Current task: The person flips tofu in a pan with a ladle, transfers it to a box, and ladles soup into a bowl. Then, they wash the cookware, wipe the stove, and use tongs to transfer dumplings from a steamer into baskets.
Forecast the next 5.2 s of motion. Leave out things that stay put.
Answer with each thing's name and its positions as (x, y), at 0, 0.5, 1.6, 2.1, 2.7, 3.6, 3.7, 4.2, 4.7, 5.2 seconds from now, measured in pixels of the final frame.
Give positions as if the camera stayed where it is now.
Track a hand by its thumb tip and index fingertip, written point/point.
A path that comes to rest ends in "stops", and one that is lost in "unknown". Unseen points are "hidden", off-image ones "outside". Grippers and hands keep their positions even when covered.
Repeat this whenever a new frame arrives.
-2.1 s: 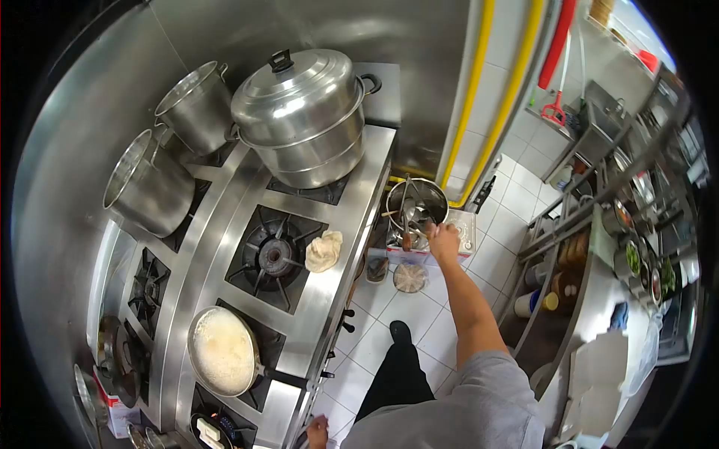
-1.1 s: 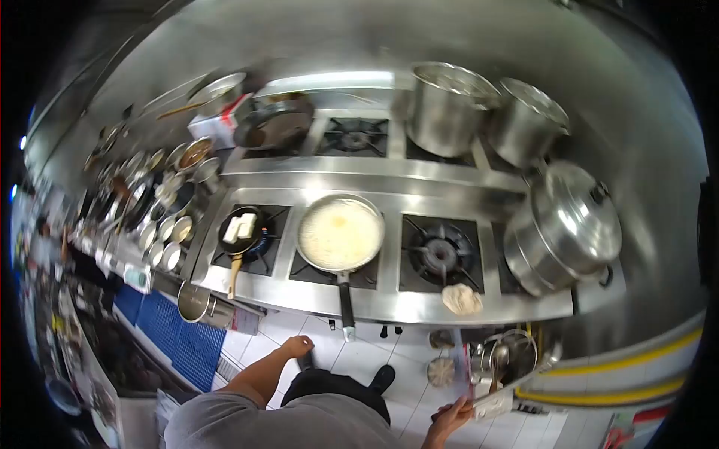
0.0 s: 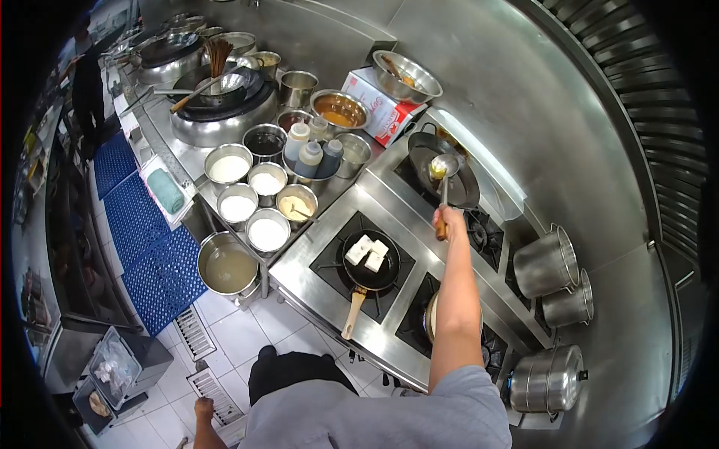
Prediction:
long steel ladle with wooden handle: (444, 189) (461, 194) (406, 309) (386, 308) (394, 304) (385, 321) (385, 317) (387, 312) (368, 316) (453, 372)
left hand: (210, 398)/(210, 401) (229, 371)/(226, 371) (351, 329)/(350, 336) (342, 323)/(340, 335) (352, 312)/(344, 324) (340, 320)/(338, 332) (343, 322)/(340, 334) (343, 330)/(341, 337) (347, 334)/(346, 337) (262, 363)/(253, 359)
right hand: (439, 205)/(436, 212) (453, 224)/(455, 231) (391, 380)/(400, 369) (372, 370)/(376, 371) (380, 363)/(386, 360) (373, 383)/(379, 377) (370, 379)/(377, 373) (376, 366)/(382, 358) (358, 376)/(365, 371) (435, 410)/(428, 413)

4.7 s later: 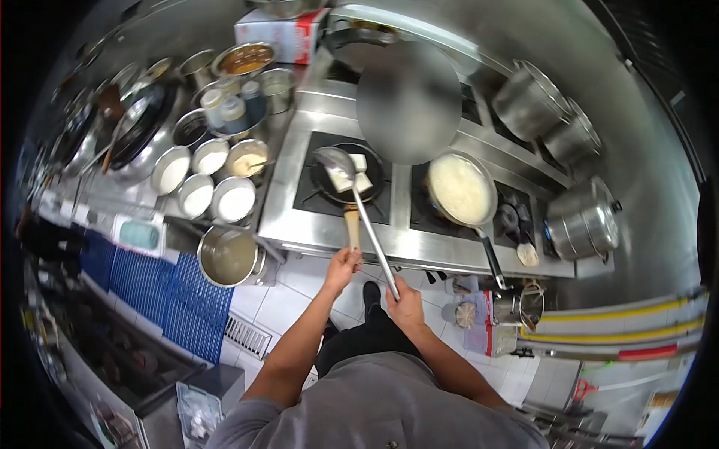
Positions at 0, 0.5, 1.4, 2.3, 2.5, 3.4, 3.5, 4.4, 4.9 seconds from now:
long steel ladle with wooden handle: (367, 222) (513, 249) (562, 326) (576, 111) (572, 105) hidden hidden (580, 188) (520, 223)
left hand: (358, 251)/(361, 254) (307, 324)/(298, 325) (440, 286)/(433, 291) (418, 374)/(421, 375) (458, 378)/(459, 381) unknown
right hand: (388, 289)/(393, 280) (480, 291)/(475, 297) (553, 346)/(551, 351) (566, 100)/(569, 103) (572, 92)/(561, 92) unknown

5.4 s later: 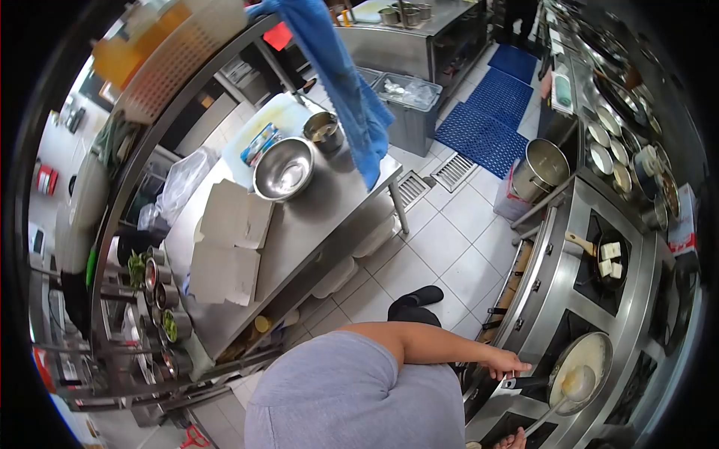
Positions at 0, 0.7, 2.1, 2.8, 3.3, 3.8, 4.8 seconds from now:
foil-lined white takeout box: (237, 216) (237, 216) (240, 222) (270, 252) stops
foil-lined white takeout box: (225, 274) (225, 274) (225, 274) hidden hidden hidden (221, 296)
left hand: (530, 367)/(514, 378) (351, 304)/(354, 308) (206, 241)/(202, 238) (251, 274)/(240, 256) unknown
right hand: (521, 432)/(521, 428) (530, 423)/(524, 429) (520, 338)/(536, 332) (359, 233)/(363, 228) unknown

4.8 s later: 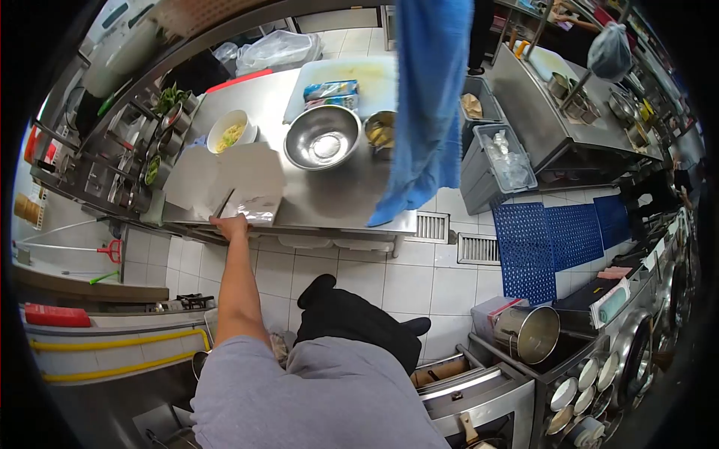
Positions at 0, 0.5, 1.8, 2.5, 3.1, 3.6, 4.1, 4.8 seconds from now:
wire skimmer with wooden handle: hidden hidden (265, 255) (261, 235) (263, 225) (278, 226) (307, 237) hidden
foil-lined white takeout box: (249, 200) (249, 200) (249, 200) (248, 175) (255, 175) (263, 177) stops
foil-lined white takeout box: (197, 191) (205, 190) (220, 205) (220, 205) (220, 205) (220, 205) (227, 201) hidden
golden fried tofu pieces: hidden hidden (246, 186) (239, 173) (267, 176) stops
left hand: (242, 214)/(215, 218) (237, 191)/(230, 183) (222, 175)/(219, 172) (220, 188)/(226, 183) (224, 193)/(232, 187) (230, 193)/(236, 184) (216, 225)/(222, 203) unknown

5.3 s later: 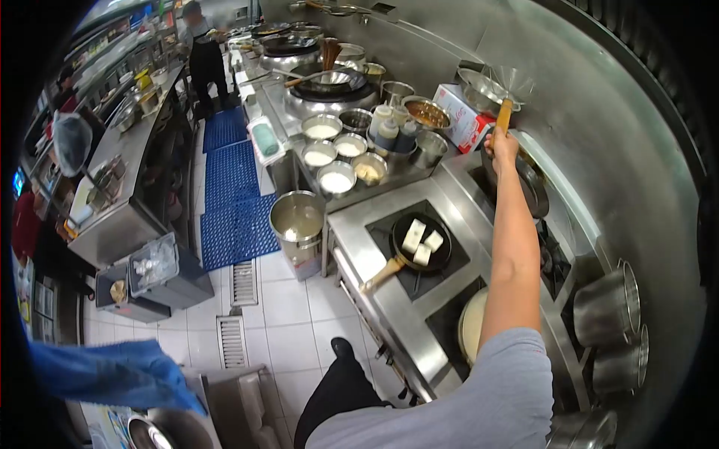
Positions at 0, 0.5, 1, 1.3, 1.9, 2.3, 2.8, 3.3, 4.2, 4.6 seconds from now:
foil-lined white takeout box: outside outside outside outside outside outside outside outside (213, 310) (160, 246)
golden fried tofu pieces: outside outside outside outside outside outside outside outside (219, 310) (167, 247)

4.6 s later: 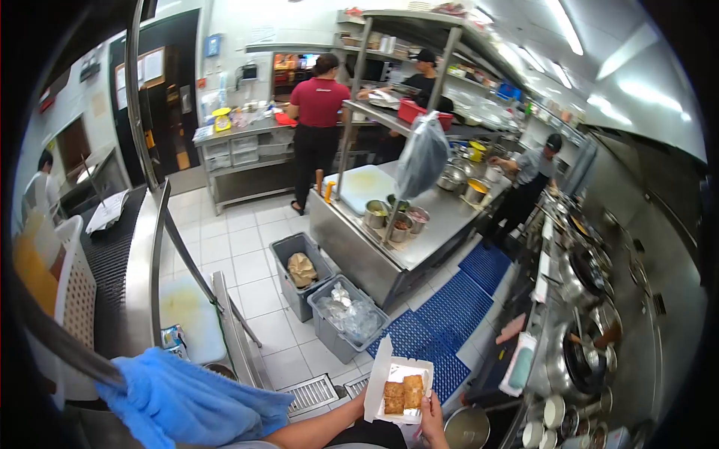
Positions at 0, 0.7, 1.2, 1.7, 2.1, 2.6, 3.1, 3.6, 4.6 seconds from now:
foil-lined white takeout box: (401, 390) (299, 268) (237, 209) (211, 198) (224, 144) (257, 131) (262, 126) stops
golden fried tofu pieces: (403, 394) (304, 272) (241, 211) (213, 201) (227, 146) (256, 133) (262, 128) stops
right hand: (426, 397)/(425, 388) (319, 258)/(318, 260) (257, 196)/(252, 208) (219, 177)/(216, 189) (239, 129)/(236, 137) (268, 121)/(268, 125) (273, 125)/(273, 127) (269, 115)/(272, 114) (272, 122)/(272, 122)

